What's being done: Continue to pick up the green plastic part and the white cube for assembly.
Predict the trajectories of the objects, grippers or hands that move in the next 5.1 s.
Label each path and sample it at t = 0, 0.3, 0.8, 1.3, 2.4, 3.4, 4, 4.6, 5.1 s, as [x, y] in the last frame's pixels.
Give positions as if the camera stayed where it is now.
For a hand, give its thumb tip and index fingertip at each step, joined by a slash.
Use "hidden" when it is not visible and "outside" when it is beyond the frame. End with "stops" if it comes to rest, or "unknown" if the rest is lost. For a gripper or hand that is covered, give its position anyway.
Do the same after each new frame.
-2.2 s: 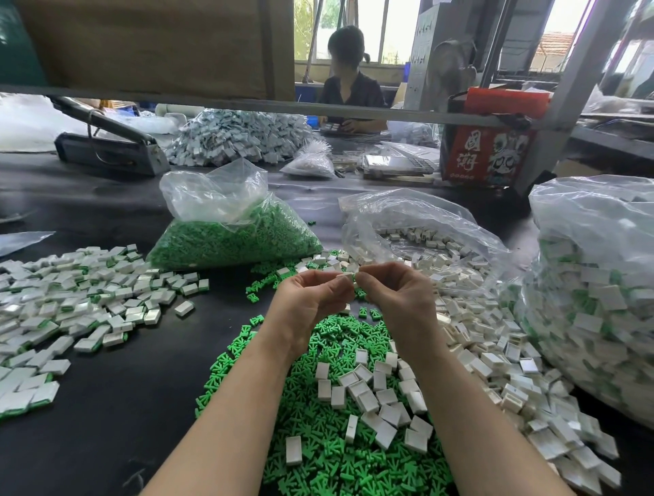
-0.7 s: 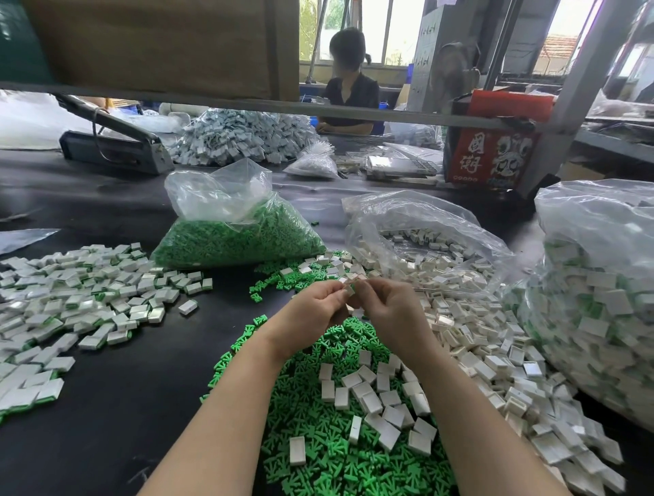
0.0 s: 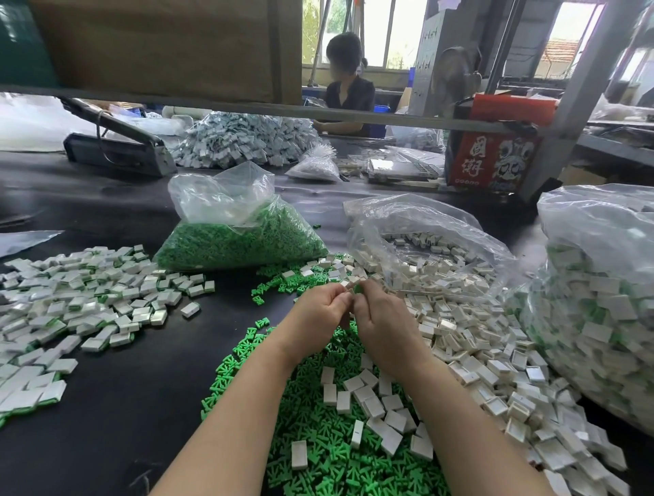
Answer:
left hand: [348, 293]/[350, 313] [355, 294]/[359, 315] [355, 292]/[367, 303] [355, 298]/[363, 307] [356, 300]/[371, 302] [365, 306]/[373, 314] [361, 300]/[367, 315] [357, 293]/[349, 286] [356, 293]/[361, 283]
right hand: [354, 292]/[350, 302] [361, 285]/[357, 302] [366, 285]/[356, 309] [363, 292]/[361, 314] [364, 291]/[362, 314] [361, 297]/[367, 332] [366, 281]/[352, 321] [363, 280]/[358, 295] [365, 280]/[363, 300]

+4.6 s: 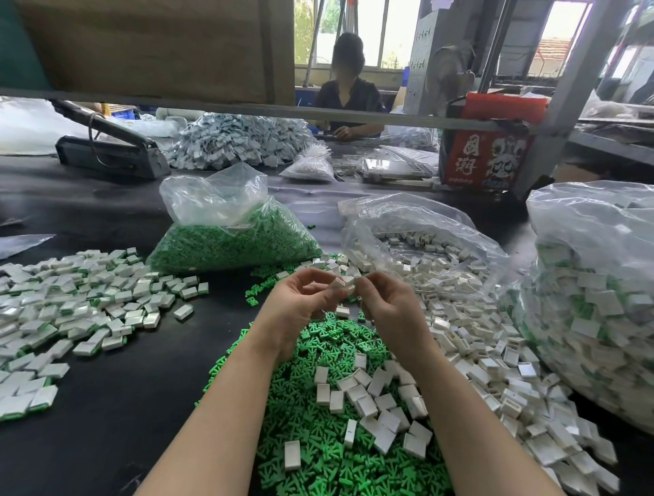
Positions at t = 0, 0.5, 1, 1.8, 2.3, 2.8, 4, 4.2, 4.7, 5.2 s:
white plastic cube shell: [346, 285] [351, 288] [351, 291] [343, 299] hidden hidden hidden hidden hidden hidden
left hand: [349, 292]/[342, 286] [348, 293]/[353, 282] [349, 294]/[353, 285] [343, 305]/[339, 319] [350, 312]/[339, 327] [352, 313]/[341, 326] [346, 309]/[341, 322] [347, 312]/[339, 325] [345, 310]/[360, 315] [352, 311]/[363, 317]
right hand: [356, 279]/[350, 295] [358, 280]/[356, 299] [354, 288]/[358, 307] [345, 296]/[348, 317] [347, 304]/[347, 327] [351, 305]/[359, 323] [349, 299]/[355, 318] [344, 301]/[349, 325] [343, 302]/[349, 335] [348, 303]/[356, 336]

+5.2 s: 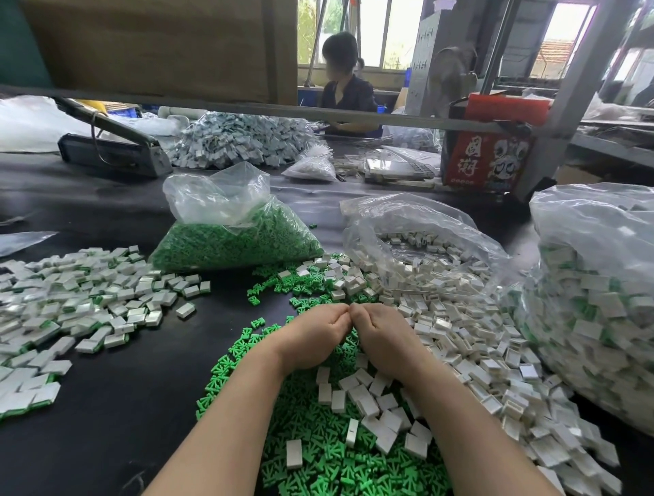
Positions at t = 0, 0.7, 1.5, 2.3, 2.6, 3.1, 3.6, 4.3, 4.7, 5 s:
left hand: [353, 311]/[365, 317] [350, 305]/[349, 324] [351, 310]/[340, 323] [348, 308]/[342, 325] [349, 309]/[357, 329] [355, 308]/[370, 321] [357, 307]/[374, 322] [345, 293]/[353, 317] [352, 300]/[350, 304] [355, 298]/[355, 305]
right hand: [350, 303]/[358, 336] [352, 294]/[356, 322] [356, 300]/[372, 319] [350, 295]/[359, 328] [350, 295]/[355, 333] [352, 297]/[358, 335] [353, 299]/[362, 336] [356, 285]/[351, 321] [364, 275]/[369, 311] [365, 275]/[365, 313]

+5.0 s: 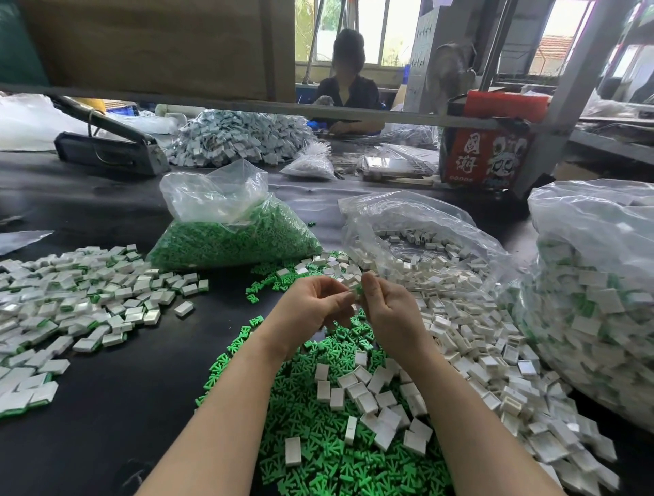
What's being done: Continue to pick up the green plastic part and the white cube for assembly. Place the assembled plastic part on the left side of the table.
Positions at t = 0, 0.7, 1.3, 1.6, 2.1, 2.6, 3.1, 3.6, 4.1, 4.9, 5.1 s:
white plastic cube shell: [355, 292] hidden hidden hidden hidden hidden hidden hidden [306, 480] stops
white plastic cube shell: hidden hidden hidden hidden hidden hidden hidden [351, 308] [351, 308] [342, 313] [338, 302]
left hand: [353, 296]/[354, 303] [353, 301]/[354, 316] [356, 308]/[351, 328] [355, 310]/[354, 327] [359, 312]/[370, 327] [351, 306]/[358, 323] [356, 299]/[355, 321] [324, 272]/[322, 309] [332, 289]/[325, 298] [350, 311]/[353, 299] [339, 301]/[344, 295]
right hand: [363, 272]/[364, 310] [355, 282]/[356, 320] [352, 291]/[347, 332] [351, 294]/[344, 336] [351, 297]/[364, 337] [361, 286]/[359, 320] [367, 274]/[364, 311] [316, 365]/[346, 395] [349, 333]/[360, 336] [371, 295]/[372, 286] [371, 300]/[368, 287]

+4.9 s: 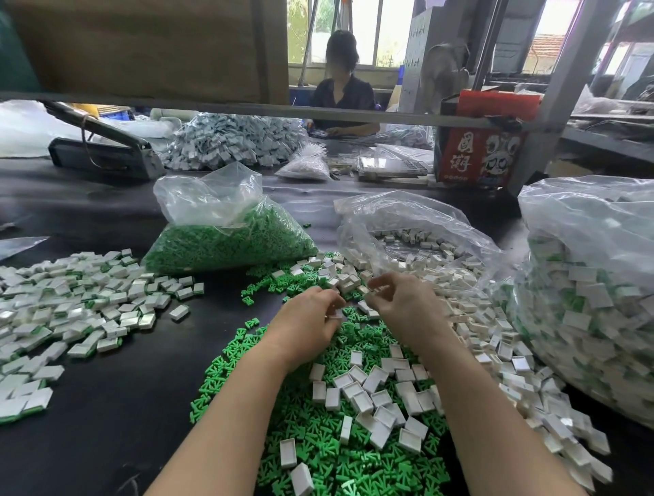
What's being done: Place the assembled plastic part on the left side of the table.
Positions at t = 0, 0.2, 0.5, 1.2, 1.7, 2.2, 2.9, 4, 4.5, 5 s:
white plastic cube shell: [336, 313] [332, 303] [333, 293] [341, 276] [346, 273] [342, 286] hidden hidden hidden hidden
green plastic clip: hidden hidden [348, 329] [357, 270] [353, 271] hidden hidden hidden hidden hidden
left hand: [344, 311]/[347, 299] [334, 302]/[339, 295] [342, 297]/[340, 287] [344, 281]/[338, 273] [356, 284]/[347, 277] [344, 291]/[349, 307] [353, 293]/[367, 302] [348, 304]/[361, 309] [346, 298]/[355, 314] [347, 294]/[356, 309]
right hand: [365, 295]/[366, 286] [365, 299]/[363, 286] [345, 328]/[341, 324] [359, 276]/[357, 269] [356, 270]/[359, 268] [349, 284]/[343, 287] [356, 284]/[353, 312] [351, 294]/[349, 323] [354, 290]/[353, 315] [357, 287]/[354, 314]

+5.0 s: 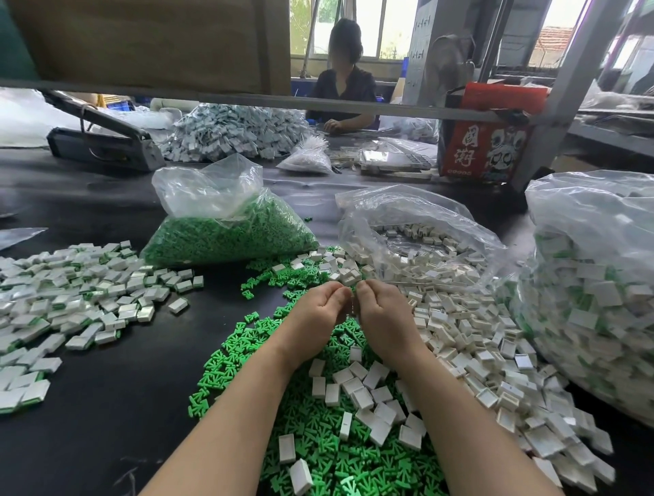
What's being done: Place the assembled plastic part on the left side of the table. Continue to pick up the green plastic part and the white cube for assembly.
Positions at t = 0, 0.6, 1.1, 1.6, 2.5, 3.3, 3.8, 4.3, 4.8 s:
white plastic cube shell: hidden hidden hidden [353, 274] [343, 271] hidden hidden hidden [182, 305]
left hand: [348, 289]/[357, 305] [352, 295]/[362, 307] [356, 297]/[370, 305] [349, 274]/[357, 268] [348, 282]/[347, 287] [350, 282]/[354, 281] [287, 282]/[279, 274] [200, 294]/[199, 281] [322, 288]/[324, 283]
right hand: [359, 282]/[355, 309] [346, 283]/[353, 324] [348, 284]/[350, 323] [374, 257]/[341, 303] [348, 272]/[337, 303] [352, 267]/[340, 305] [370, 264]/[359, 289] [364, 292]/[364, 294] [355, 304]/[363, 297]

